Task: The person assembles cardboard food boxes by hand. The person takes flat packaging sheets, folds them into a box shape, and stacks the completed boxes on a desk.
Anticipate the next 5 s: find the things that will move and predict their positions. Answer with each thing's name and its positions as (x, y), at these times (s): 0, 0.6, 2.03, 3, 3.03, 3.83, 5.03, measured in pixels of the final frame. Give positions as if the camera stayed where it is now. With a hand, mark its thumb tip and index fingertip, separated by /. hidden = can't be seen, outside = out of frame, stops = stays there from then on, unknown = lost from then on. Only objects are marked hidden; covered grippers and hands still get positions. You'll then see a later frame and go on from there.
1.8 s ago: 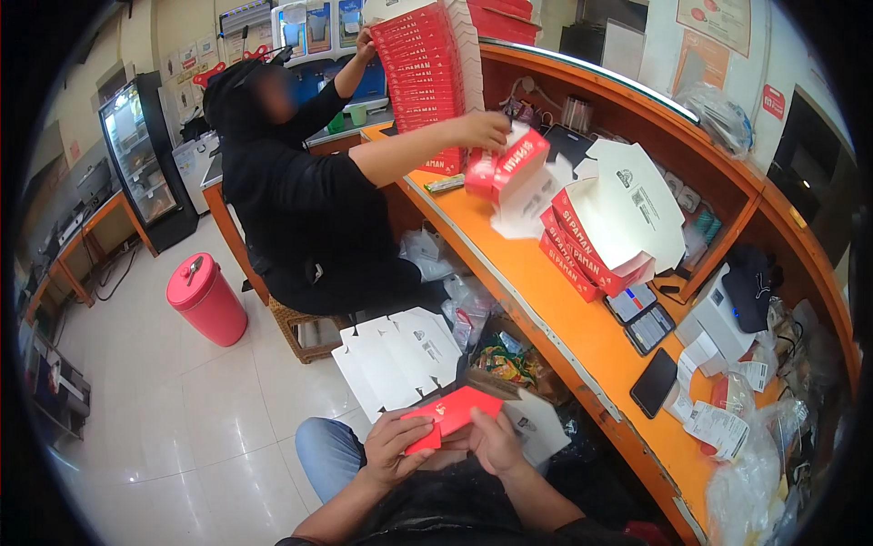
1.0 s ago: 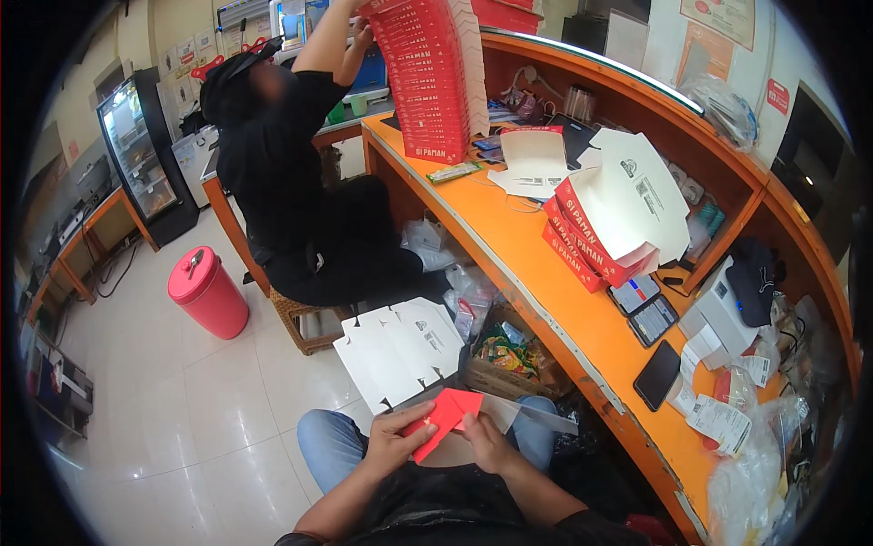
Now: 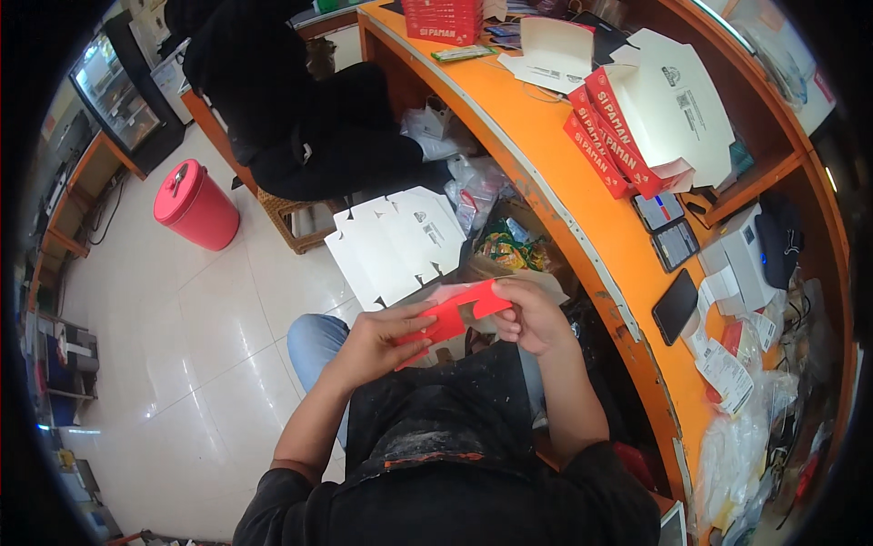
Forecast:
red and white cardboard food box: (461, 311) (459, 310) (660, 110) stops
red and white cardboard food box: (397, 243) (397, 243) (395, 239) (392, 319) (396, 325) (430, 333) (425, 320)
left hand: (424, 342)/(432, 313) (433, 309)/(424, 285) (403, 281)/(394, 280) (386, 317)/(391, 286) (393, 326)/(397, 295) (417, 339)/(421, 315) (428, 315)/(430, 281)
right hand: (496, 284)/(493, 295) (450, 316)/(456, 324) (666, 234)/(693, 212) (440, 371)/(424, 355) (439, 377)/(425, 359) (446, 372)/(443, 346) (441, 351)/(475, 323)

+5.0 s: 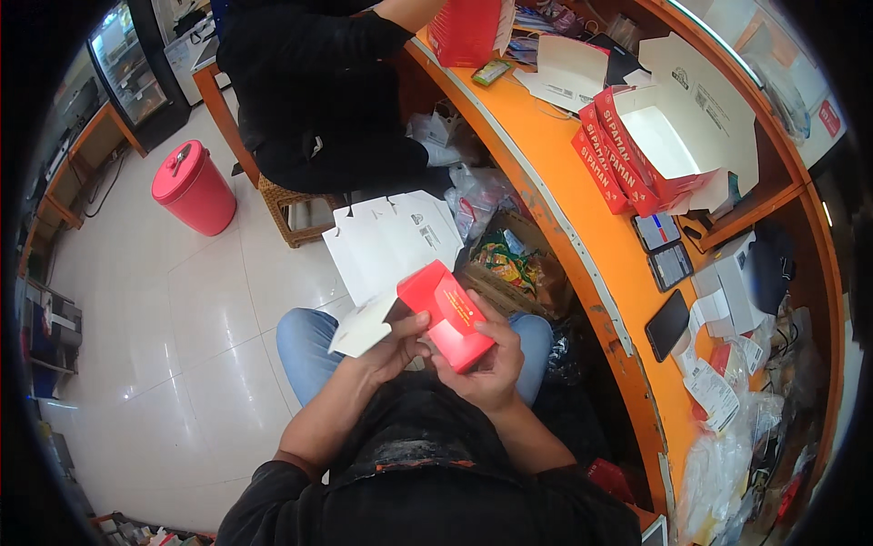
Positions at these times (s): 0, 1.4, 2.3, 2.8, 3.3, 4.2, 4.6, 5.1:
red and white cardboard food box: (430, 317) (476, 328) (459, 315) (443, 297) (444, 317) (424, 289) (438, 280) (551, 200)
left hand: (430, 313)/(432, 281) (423, 376)/(425, 326) (432, 346)/(435, 312) (421, 342)/(426, 316) (422, 333)/(415, 311) (345, 279)/(352, 263) (362, 271)/(371, 265) (356, 273)/(385, 261)
right hand: (440, 351)/(477, 324) (463, 328)/(468, 298) (470, 339)/(445, 306) (484, 319)/(476, 339) (431, 345)/(432, 343) (485, 321)/(497, 278) (493, 292)/(500, 256) (614, 233)/(618, 207)

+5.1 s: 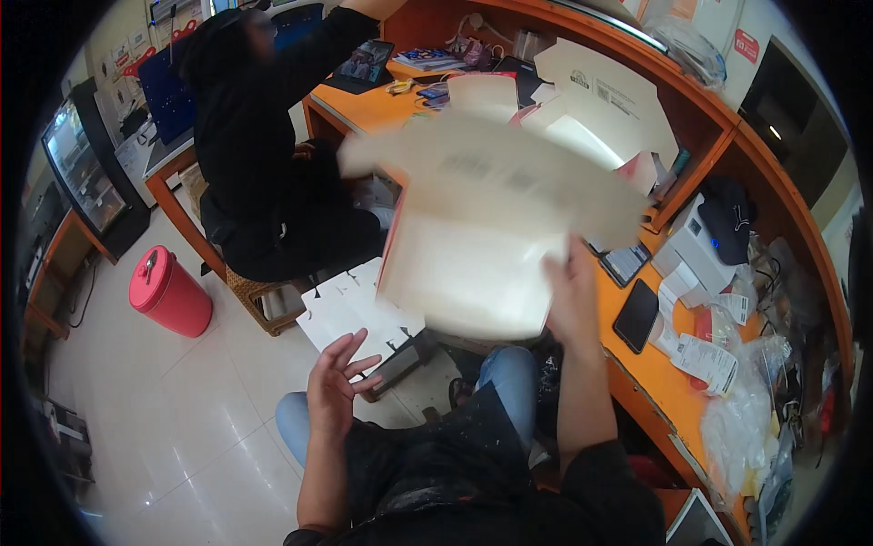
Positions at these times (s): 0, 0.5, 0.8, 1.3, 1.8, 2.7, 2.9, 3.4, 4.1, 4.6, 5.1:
red and white cardboard food box: (477, 246) (585, 116) (596, 119) (586, 113) (587, 120) (573, 131) stops
red and white cardboard food box: (352, 314) (352, 314) (352, 314) (352, 314) (352, 314) (353, 317) (355, 314) (353, 316) (394, 403) (382, 403) (369, 408)
left hand: (324, 357)/(348, 339) (330, 393)/(353, 376) (325, 400)/(345, 385) (332, 403)/(351, 392) (350, 380)/(355, 376) (377, 371)/(368, 362) (371, 365)/(368, 360) (374, 331)/(368, 328) (407, 396)/(418, 397) (410, 424)/(410, 398) (408, 432)/(408, 405)
right hand: (545, 256)/(545, 230) (629, 144)/(639, 143) (635, 154)/(640, 153) (613, 150)/(615, 155) (624, 145)/(636, 173) (549, 379)/(552, 376) (536, 383)/(539, 379) (524, 401)/(528, 399) (420, 408)/(425, 362) (411, 444)/(411, 380) (415, 457)/(408, 389)

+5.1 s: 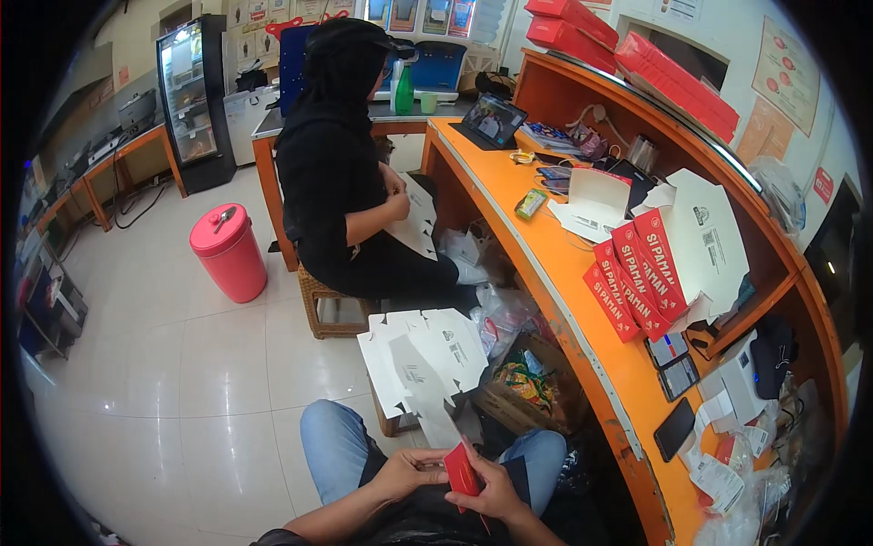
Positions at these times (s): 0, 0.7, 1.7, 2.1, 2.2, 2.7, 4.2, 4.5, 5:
red and white cardboard food box: (450, 444) (429, 447) (350, 422) (405, 436) (416, 437) (450, 453) (443, 414) (442, 427) (436, 435)
left hand: (448, 475)/(456, 451) (441, 471)/(447, 446) (310, 426)/(306, 409) (389, 452)/(387, 424) (414, 460)/(414, 432) (443, 460)/(441, 440) (398, 420)/(400, 407) (417, 434)/(409, 413) (437, 436)/(435, 406)
right hand: (447, 499)/(465, 437) (448, 493)/(449, 447) (454, 402)/(463, 393) (446, 474)/(449, 435) (458, 477)/(460, 440) (462, 491)/(459, 453) (461, 475)/(465, 452) (446, 469)/(469, 446) (444, 464)/(467, 443)

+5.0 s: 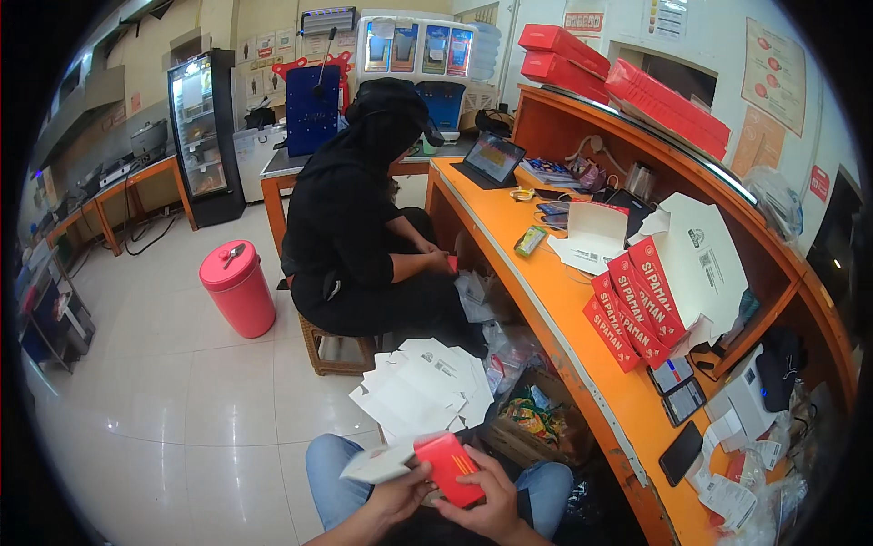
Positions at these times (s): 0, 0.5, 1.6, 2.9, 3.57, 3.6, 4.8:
red and white cardboard food box: (434, 467) (446, 449) (506, 482) (485, 466) (471, 431) (469, 429) (692, 269)
left hand: (438, 468)/(437, 440) (385, 447)/(377, 437) (467, 525)/(464, 486) (456, 492)/(458, 472) (416, 437)/(424, 432) (409, 431)/(421, 429) (442, 468)/(430, 461)
right hand: (444, 495)/(466, 475) (499, 465)/(500, 458) (483, 488)/(486, 469) (520, 470)/(509, 476) (480, 494)/(486, 492) (491, 490)/(495, 488) (672, 444)/(684, 431)

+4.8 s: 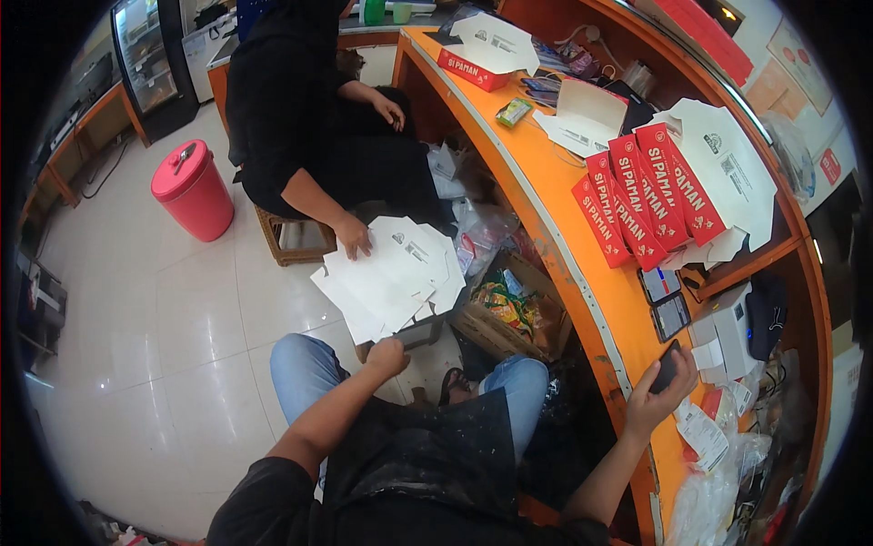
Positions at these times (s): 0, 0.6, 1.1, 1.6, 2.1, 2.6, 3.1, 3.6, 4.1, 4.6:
red and white cardboard food box: hidden (397, 278) (395, 273) (394, 272) (403, 276) (396, 273) (394, 270) (398, 275) (403, 272) (397, 220)
left hand: (412, 361)/(399, 354) (406, 340)/(399, 320) (400, 318)/(391, 316) (399, 323)/(387, 318) (413, 334)/(402, 318) (411, 328)/(399, 312) (397, 335)/(387, 318) (389, 341)/(381, 326) (390, 329)/(384, 325) (371, 257)/(368, 252)
right hand: (663, 364)/(677, 354) (653, 406)/(663, 398) (650, 414)/(660, 406) (624, 391)/(633, 383) (650, 372)/(666, 361) (658, 377)/(671, 368) (660, 412)/(669, 404) (664, 429)/(671, 422) (663, 425)/(670, 419) (530, 428)/(546, 413)

